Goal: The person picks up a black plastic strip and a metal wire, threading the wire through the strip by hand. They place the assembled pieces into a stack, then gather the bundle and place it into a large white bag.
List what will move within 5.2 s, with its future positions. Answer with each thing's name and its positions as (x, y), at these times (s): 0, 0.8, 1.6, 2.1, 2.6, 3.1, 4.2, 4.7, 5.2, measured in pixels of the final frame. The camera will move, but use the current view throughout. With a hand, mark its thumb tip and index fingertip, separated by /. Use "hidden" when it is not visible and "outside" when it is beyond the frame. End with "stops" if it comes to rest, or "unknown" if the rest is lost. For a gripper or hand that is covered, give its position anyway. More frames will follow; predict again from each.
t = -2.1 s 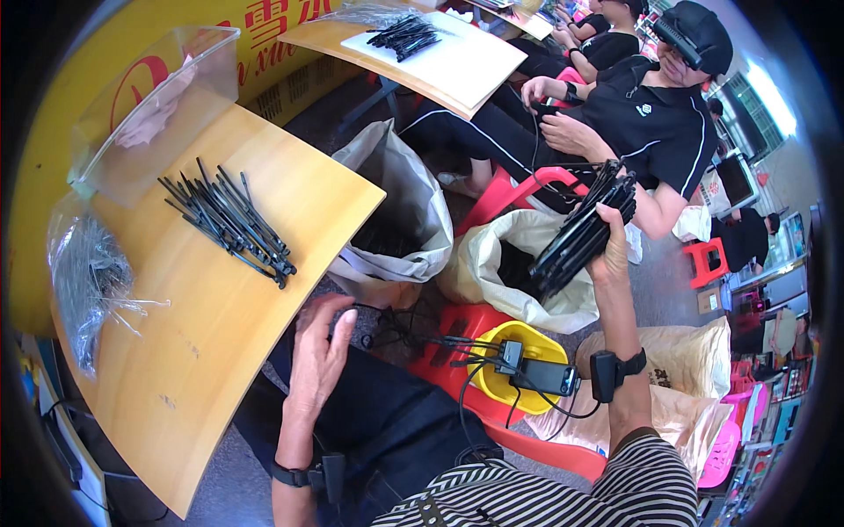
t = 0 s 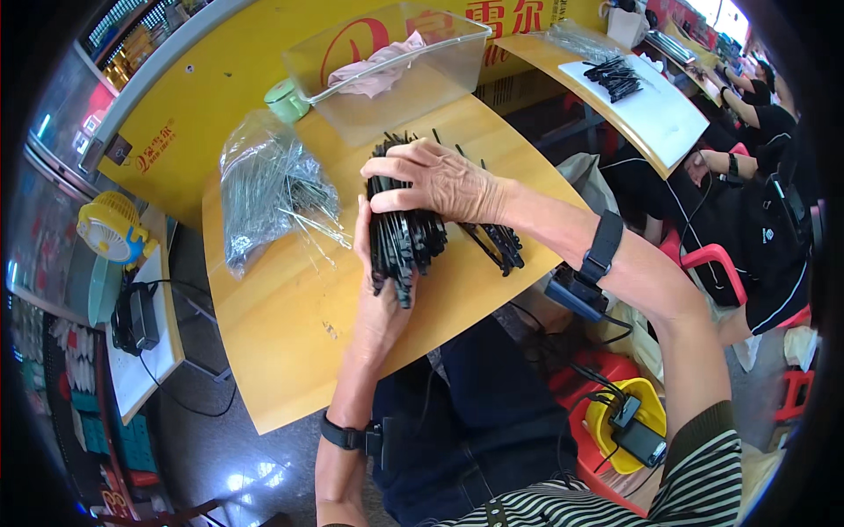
bundle of black plastic strips: (402, 224) (424, 216) (428, 208) (429, 203) (437, 203) (447, 199) (434, 196) stops
hinged black plastic strip: hidden hidden hidden hidden hidden hidden (449, 238) (437, 230) (421, 281)
left hand: (409, 258)/(371, 205) (399, 275)/(406, 216) (387, 264)/(390, 212) (382, 259)/(383, 212) (390, 272)/(382, 212) (421, 282)/(438, 214) (419, 263)/(420, 214) (413, 273)/(415, 257) (429, 298)/(438, 266)
right hand: (400, 203)/(372, 207) (482, 211)/(448, 182) (480, 172)/(481, 160) (482, 173)/(480, 167) (497, 176)/(483, 176) (515, 176)/(508, 172) (470, 241)/(499, 235) (502, 241)/(522, 259) (456, 284)/(459, 317)

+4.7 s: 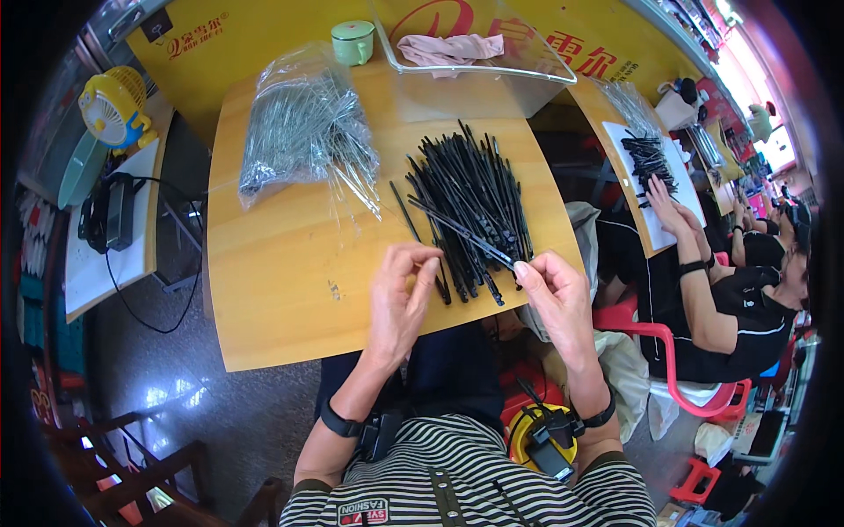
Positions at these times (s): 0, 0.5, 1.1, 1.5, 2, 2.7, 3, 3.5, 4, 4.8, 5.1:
hinged black plastic strip: (468, 235) (446, 277) (331, 292) (330, 283) (336, 275) (345, 267) (372, 281) (382, 291) (400, 303) (401, 308) (401, 311)
thin metal wire: hidden hidden hidden (375, 196) (372, 199) (412, 244) (418, 253) (426, 241) (425, 264) (421, 266) (417, 269)
left hand: (432, 263)/(437, 249) (449, 294)/(462, 268) (347, 296)/(346, 283) (348, 297)/(347, 288) (353, 292)/(352, 283) (368, 306)/(364, 291) (382, 311)/(371, 301) (392, 325)/(382, 300) (407, 334)/(390, 303) (406, 340)/(393, 310) (404, 343)/(391, 315)
right hand: (520, 267)/(528, 286) (479, 291)/(471, 318) (382, 259)/(397, 263) (402, 220)/(409, 212) (393, 217)/(405, 217) (450, 291)/(451, 289) (456, 298)/(458, 298) (453, 279)/(452, 276) (437, 279)/(434, 277) (429, 283)/(419, 286) (423, 283)/(417, 287)

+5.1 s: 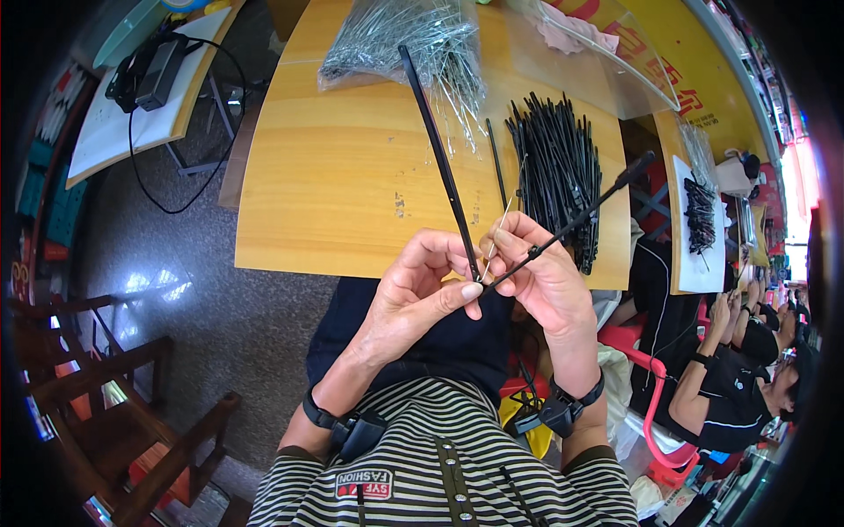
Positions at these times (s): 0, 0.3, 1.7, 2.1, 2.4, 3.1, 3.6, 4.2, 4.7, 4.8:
hinged black plastic strip: (477, 250) (484, 252) (472, 239) (500, 228) (516, 223) (507, 210) (500, 210) (490, 196) (461, 197) (443, 198)
thin metal wire: (506, 213) (509, 204) (530, 207) (550, 217) (551, 205) (544, 204) (537, 199) (515, 193) (478, 192) (456, 194)
left hand: (472, 286)/(468, 252) (477, 289)/(471, 256) (465, 270)/(460, 261) (478, 282)/(476, 269) (490, 268)/(488, 266) (481, 259)/(473, 254) (477, 250)/(472, 244) (456, 246)/(457, 243) (432, 247)/(434, 239) (418, 236)/(421, 228)
right hand: (510, 229)/(498, 232) (510, 227)/(506, 231) (642, 215)/(544, 191) (557, 216)/(544, 218) (542, 219)/(535, 221) (527, 221)/(522, 214) (509, 229)/(507, 218) (478, 239)/(480, 230) (450, 235)/(454, 232) (448, 239)/(456, 231)

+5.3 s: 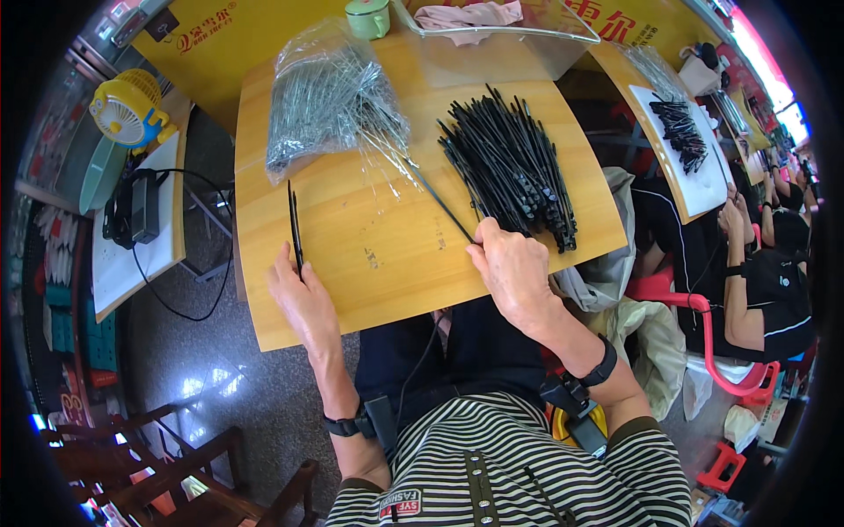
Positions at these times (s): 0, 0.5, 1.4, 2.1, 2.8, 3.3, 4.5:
hinged black plastic strip: (295, 235) (303, 235) (308, 246) stops
hinged black plastic strip: (446, 208) (448, 213) (456, 244) (400, 224) (343, 223) (350, 226) (424, 271)
thin metal wire: hidden hidden hidden hidden (362, 132) (370, 143) (456, 211)
left hand: (305, 268)/(285, 248) (319, 264)/(292, 242) (459, 296)/(473, 282) (406, 285)/(407, 253) (378, 277)/(380, 265) (386, 277)/(386, 264) (435, 307)/(424, 268)
right hand: (473, 251)/(490, 243) (475, 258)/(486, 257) (477, 294)/(483, 297) (428, 259)/(429, 263) (363, 164)/(374, 154) (383, 155)/(394, 161) (452, 254)/(446, 252)

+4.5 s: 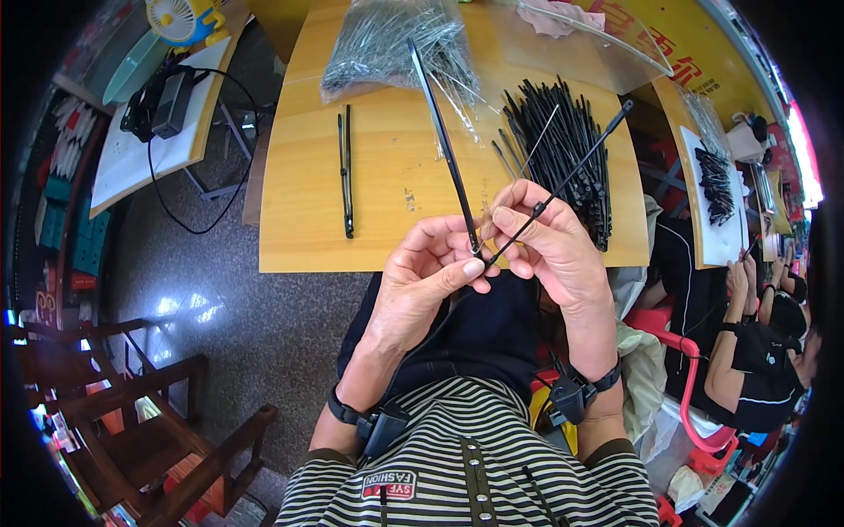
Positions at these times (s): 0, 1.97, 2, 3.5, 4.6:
hinged black plastic strip: (475, 221) (476, 195) (475, 194) (319, 163) (335, 173)
thin metal wire: (522, 171) (535, 169) (535, 169) (330, 154) hidden
hinged black plastic strip: (508, 158) (508, 158) (508, 158) (516, 175) (514, 190)
left hand: (472, 263)/(470, 221) (478, 235)/(483, 233) (479, 235)/(484, 234) (320, 195)/(315, 192) (471, 241)/(477, 231)
right hand: (508, 212)/(500, 210) (515, 196)/(503, 195) (513, 196)/(501, 195) (520, 212)/(539, 200) (525, 204)/(531, 207)

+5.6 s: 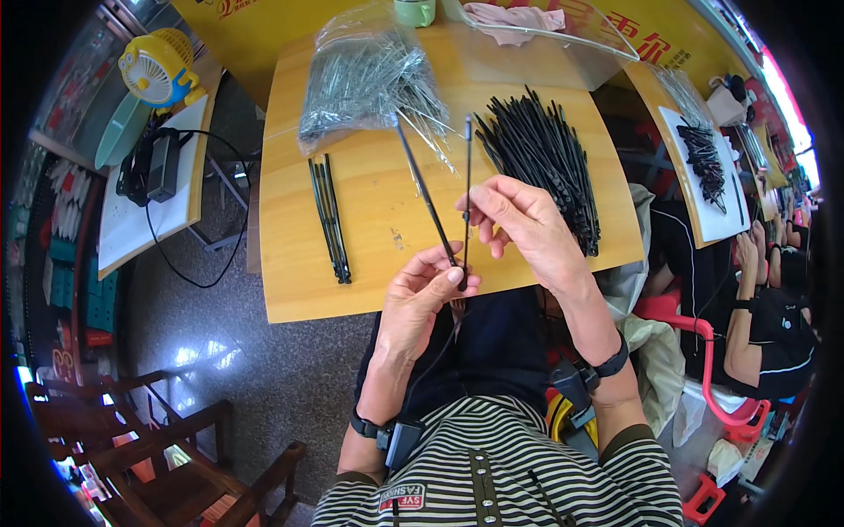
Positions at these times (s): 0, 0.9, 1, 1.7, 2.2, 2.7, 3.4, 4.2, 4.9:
hinged black plastic strip: (451, 221) (403, 210) (403, 207) (427, 223) (451, 249) (452, 250) (445, 244) (452, 234) (458, 217)
thin metal wire: hidden (437, 107) (436, 108) (469, 180) (484, 181) (470, 188) (484, 179) (484, 176) (502, 184)
left hand: (455, 272)/(454, 249) (419, 257)/(418, 236) (418, 256)/(417, 235) (441, 271)/(436, 235) (459, 285)/(449, 235) (460, 288)/(448, 236) (444, 276)/(449, 261) (447, 268)/(452, 262) (454, 265)/(449, 265)
right hand: (475, 200)/(470, 209) (453, 130)/(459, 128) (463, 132)/(465, 131) (484, 200)/(486, 201) (485, 225)/(478, 224) (475, 227)/(470, 234) (473, 221)/(474, 228) (483, 214)/(479, 218) (487, 219)/(476, 214)

